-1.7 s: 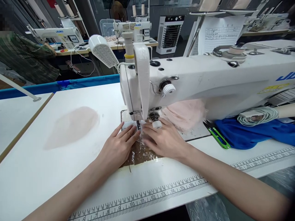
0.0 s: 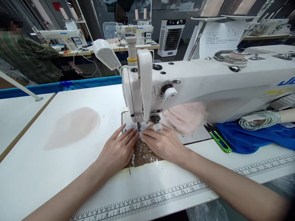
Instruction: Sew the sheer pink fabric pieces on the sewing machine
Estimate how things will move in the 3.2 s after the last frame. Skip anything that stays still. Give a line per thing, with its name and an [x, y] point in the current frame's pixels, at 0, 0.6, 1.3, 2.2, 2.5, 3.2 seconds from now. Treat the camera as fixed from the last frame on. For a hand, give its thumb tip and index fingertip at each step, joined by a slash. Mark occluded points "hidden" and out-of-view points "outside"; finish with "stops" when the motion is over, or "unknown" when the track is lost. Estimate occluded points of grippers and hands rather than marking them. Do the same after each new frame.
sheer pink fabric piece: [140, 130] [138, 127] [139, 125] [128, 166] [119, 193] [78, 182]
left hand: [133, 143]/[140, 134] [132, 140]/[139, 128] [133, 139]/[137, 125] [118, 150]/[115, 153] outside [47, 169]/[53, 171]
right hand: [147, 137]/[144, 138] [144, 139]/[142, 135] [152, 132]/[145, 130] [136, 157]/[134, 153] [118, 150]/[110, 163] [92, 163]/[84, 156]

